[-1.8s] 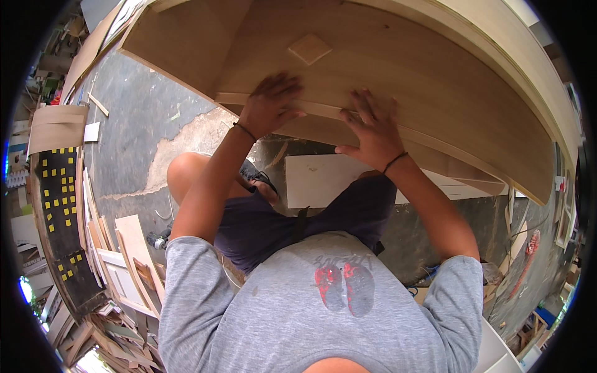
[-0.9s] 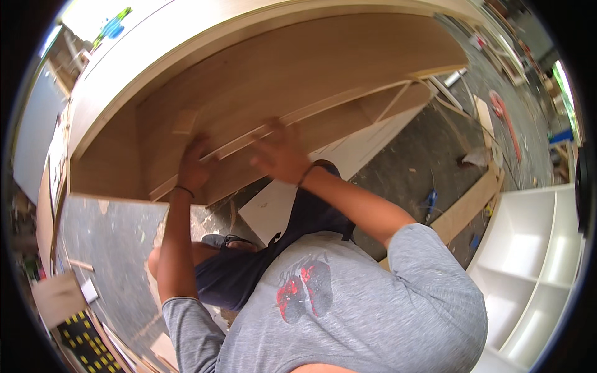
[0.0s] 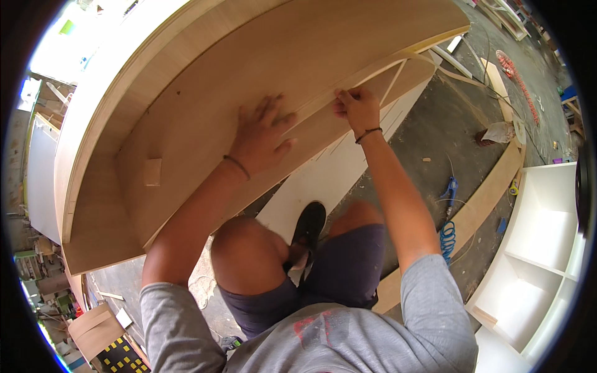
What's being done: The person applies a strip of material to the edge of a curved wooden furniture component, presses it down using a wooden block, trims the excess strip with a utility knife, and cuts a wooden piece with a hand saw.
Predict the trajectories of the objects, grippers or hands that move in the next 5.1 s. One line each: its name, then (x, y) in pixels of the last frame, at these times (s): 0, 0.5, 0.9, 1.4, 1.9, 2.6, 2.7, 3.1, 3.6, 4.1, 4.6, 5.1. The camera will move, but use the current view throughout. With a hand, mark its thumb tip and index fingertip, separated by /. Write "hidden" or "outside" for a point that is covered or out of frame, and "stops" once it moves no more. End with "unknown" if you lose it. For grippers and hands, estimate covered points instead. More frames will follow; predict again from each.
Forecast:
thin wood veneer edge strip: (322, 101) (360, 83) (382, 85) (376, 87) (388, 74) (382, 73) (382, 73) (383, 74) (382, 78) (411, 63) (408, 60) (415, 55)
left hand: (288, 141)/(292, 116) (327, 119)/(332, 92) (333, 120)/(341, 99) (330, 119)/(337, 100) (367, 93)/(373, 78) (369, 94)/(376, 79) (370, 94)/(375, 79) (375, 88)/(364, 59) (377, 90)/(369, 61) (392, 77)/(394, 58) (396, 71)/(402, 60) (391, 73)/(398, 62)
right hand: (339, 90)/(343, 97) (370, 80)/(368, 87) (436, 65)/(434, 68) (433, 55)/(434, 55) (429, 54)/(432, 54) (399, 80)/(394, 73) (398, 80)/(394, 72) (407, 80)/(406, 69) (393, 82)/(391, 77) (458, 63)/(452, 67) (468, 50)/(465, 49) (470, 35)/(468, 35)

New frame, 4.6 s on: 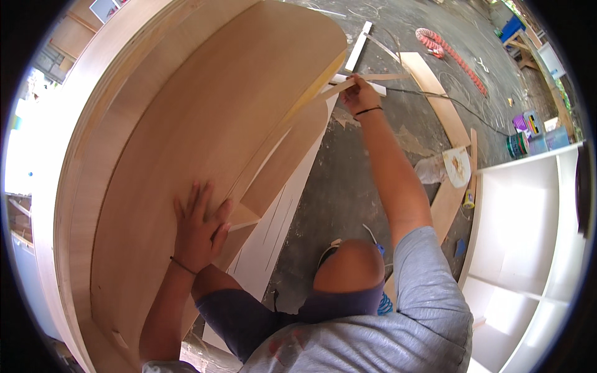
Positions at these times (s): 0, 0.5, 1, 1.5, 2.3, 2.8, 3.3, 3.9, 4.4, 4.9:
thin wood veneer edge strip: (250, 175) (248, 174) (249, 176) (254, 178) (252, 181) (246, 185) (260, 171) (260, 166) (263, 162) (279, 153)
left hand: (225, 227)/(229, 203) (219, 232)/(225, 208) (222, 232)/(227, 206) (226, 231)/(230, 211) (226, 231)/(230, 210) (224, 227)/(229, 207) (246, 195)/(250, 175) (245, 195)/(250, 174) (279, 149)/(280, 125) (305, 120)/(305, 93)
right hand: (356, 75)/(351, 76) (354, 50)/(352, 51) (358, 52)/(364, 38) (351, 52)/(338, 47) (355, 49)/(338, 44) (361, 55)/(364, 59) (345, 61)/(342, 66) (336, 70)/(338, 77) (336, 71)/(338, 75) (337, 96)/(324, 80)

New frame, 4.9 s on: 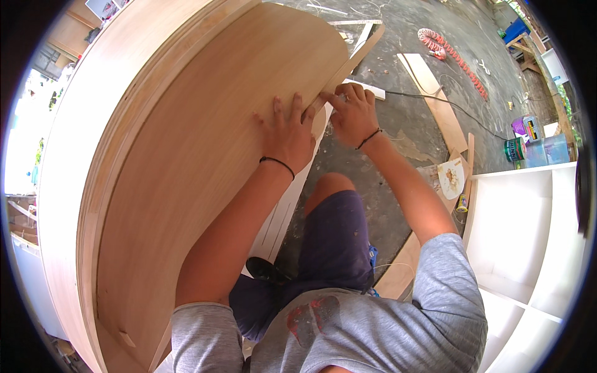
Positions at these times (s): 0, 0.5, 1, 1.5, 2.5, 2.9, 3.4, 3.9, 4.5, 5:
thin wood veneer edge strip: (280, 168) (285, 155) (290, 154) (262, 184) (245, 199) (239, 210) (217, 245) (192, 293) (222, 241) (222, 241)
small square wooden block: (127, 339) (127, 339) (127, 339) (127, 339) (127, 339) (127, 339) (127, 339) (127, 339) (125, 336) (120, 325)
left hand: (306, 135)/(306, 108) (315, 128)/(316, 100) (316, 132)/(317, 99) (293, 137)/(295, 106) (257, 196)/(241, 167) (256, 204)/(235, 176) (231, 248)/(201, 217) (136, 300)/(124, 294) (120, 320)/(117, 327) (119, 309)/(114, 309)
right hand: (338, 112)/(326, 95) (362, 98)/(346, 71) (365, 102)/(346, 75) (358, 107)/(342, 77) (311, 178)/(290, 140) (284, 220)/(256, 190) (276, 236)/(242, 210) (262, 255)/(225, 236) (287, 244)/(267, 224) (287, 246)/(274, 229)

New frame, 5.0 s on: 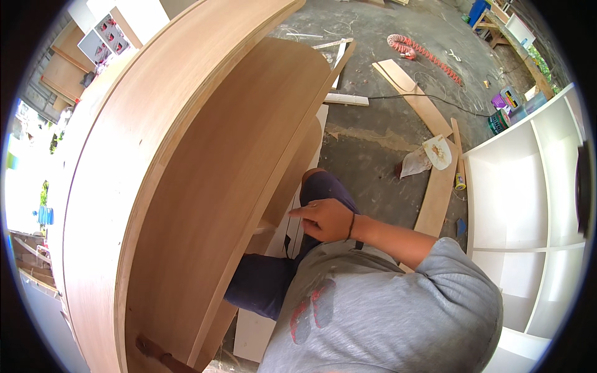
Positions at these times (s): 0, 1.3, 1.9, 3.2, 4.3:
thin wood veneer edge strip: (257, 213) (274, 187) (275, 187) (278, 183) (266, 190)
small square wooden block: (142, 345) (333, 79) (334, 78) (336, 77) (278, 168)
left hand: (140, 330)/(135, 332) (258, 221)/(259, 209) (260, 220)/(259, 209) (258, 221)/(259, 209) (255, 222)/(259, 209)
right hand: (306, 226)/(293, 213) (343, 84)/(337, 81) (345, 83)/(341, 79) (344, 82)/(339, 77) (296, 168)/(285, 167)

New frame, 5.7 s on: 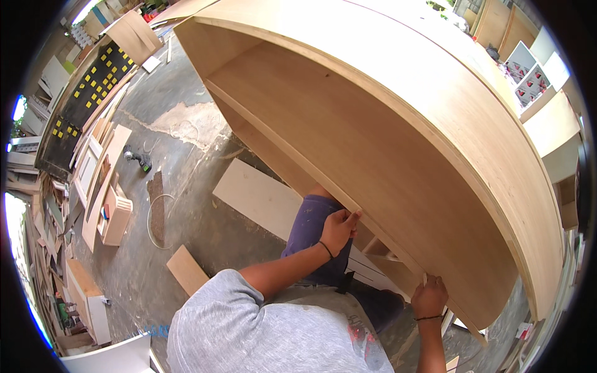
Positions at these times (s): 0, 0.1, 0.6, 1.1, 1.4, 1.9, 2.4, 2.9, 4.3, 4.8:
thin wood veneer edge strip: (350, 205) (350, 202) (344, 202) (353, 208) (366, 219) (347, 201) (330, 183) (306, 158) (300, 151) (293, 145)
small square wooden block: (426, 280) (424, 278) (431, 285) (433, 290) (433, 284) (402, 252) hidden hidden (333, 200) (295, 162)
left hand: (358, 213)/(354, 222) (358, 210)/(354, 217) (332, 191)/(326, 189) (327, 190)/(324, 187) (317, 174)/(324, 168) (319, 179)/(328, 174) (313, 172)/(322, 172) (272, 161)/(291, 145) (262, 120)/(269, 121) (243, 120)/(270, 123)
right hand: (422, 288)/(428, 280) (420, 285)/(426, 277) (429, 287)/(442, 279) (431, 290)/(447, 282) (431, 286)/(443, 285) (397, 259)/(408, 255) (342, 203)/(355, 199) (325, 183)/(336, 176) (341, 212)/(330, 196) (303, 165)/(297, 162)

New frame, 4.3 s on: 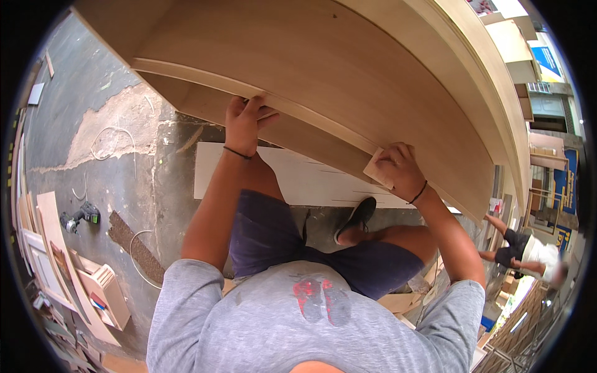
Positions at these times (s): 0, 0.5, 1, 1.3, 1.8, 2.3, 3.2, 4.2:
thin wood veneer edge strip: (331, 126) (321, 121) (300, 110) (306, 120) (296, 113) (287, 104) (312, 141) (312, 141)
small square wooden block: (379, 168) (334, 142) (299, 123) (271, 109) (217, 90) (178, 76) (258, 110) (395, 185)
left hand: (257, 95)/(261, 91) (226, 103)/(267, 95) (230, 106)/(271, 94) (237, 107)/(273, 94) (238, 108)/(274, 95) (243, 110)/(277, 93) (288, 119)/(270, 92) (304, 149)/(315, 117)
right hand: (389, 177)/(378, 167) (347, 145)/(341, 143) (311, 122)/(301, 119) (281, 110)/(269, 105) (232, 80)/(216, 81) (190, 66)/(177, 69) (276, 108)/(260, 98) (390, 198)/(388, 179)

